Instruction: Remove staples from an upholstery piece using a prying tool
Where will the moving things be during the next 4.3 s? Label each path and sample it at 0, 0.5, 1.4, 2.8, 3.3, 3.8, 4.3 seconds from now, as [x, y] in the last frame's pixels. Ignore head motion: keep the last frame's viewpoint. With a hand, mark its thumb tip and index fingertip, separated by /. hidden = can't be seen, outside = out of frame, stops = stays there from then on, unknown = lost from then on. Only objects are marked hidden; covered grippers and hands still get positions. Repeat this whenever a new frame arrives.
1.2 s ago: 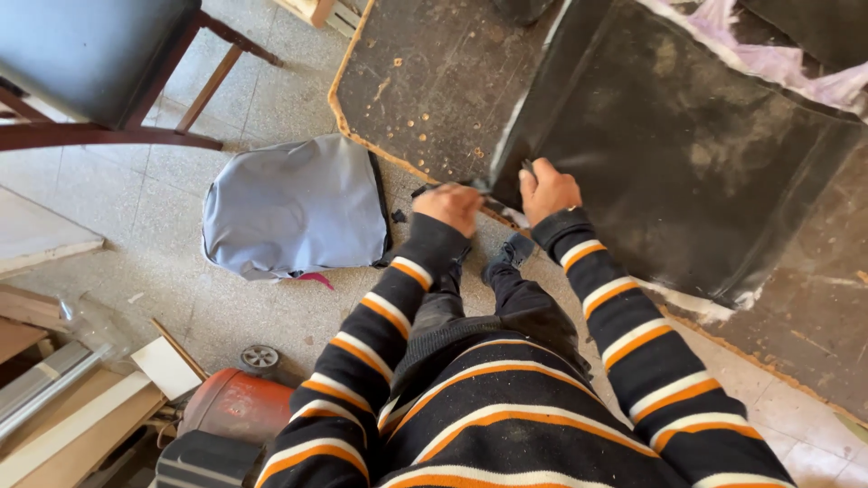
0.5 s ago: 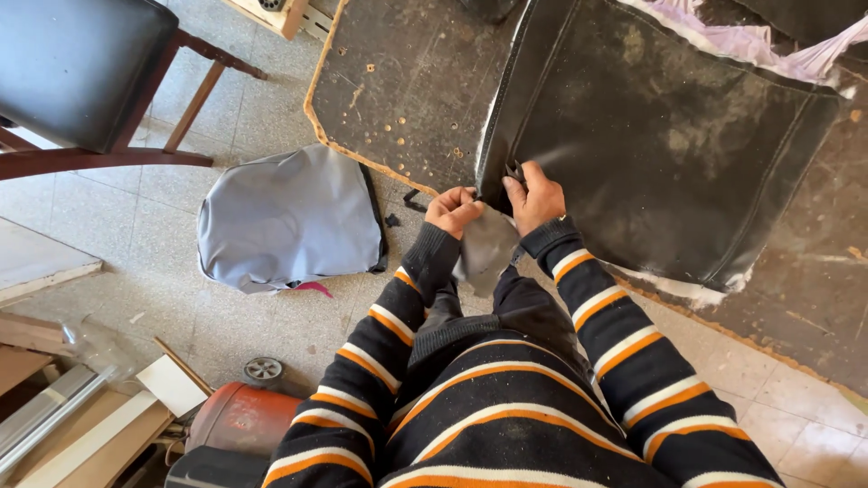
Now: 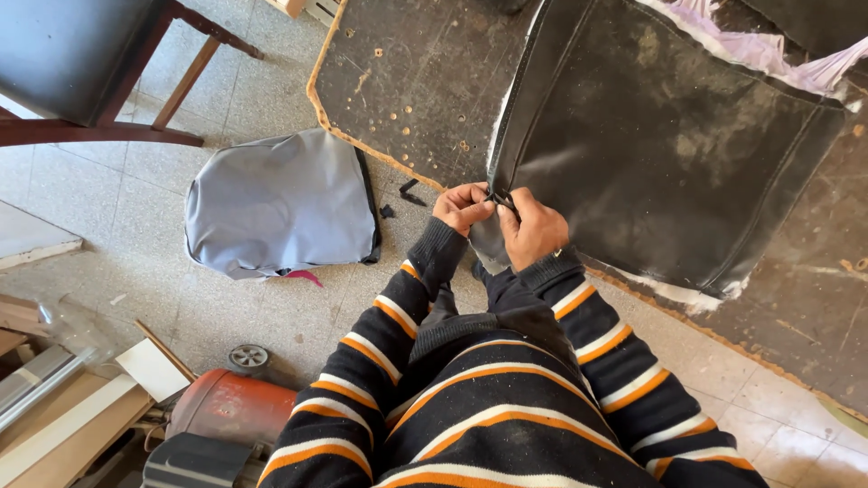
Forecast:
small dark prying tool: [506, 202] [505, 205] [497, 202] [484, 198] [479, 194] hidden hidden
left hand: [495, 202]/[486, 208] [496, 205]/[487, 207] [498, 211]/[493, 208] [468, 199]/[469, 193] [468, 197]/[468, 191] [466, 197]/[468, 191] [466, 200]/[464, 203]
right hand: [500, 207]/[510, 206] [502, 212]/[512, 207] [503, 212]/[511, 201] [480, 203]/[490, 196] [478, 202]/[487, 191] [473, 197]/[482, 189] [475, 198]/[480, 186]

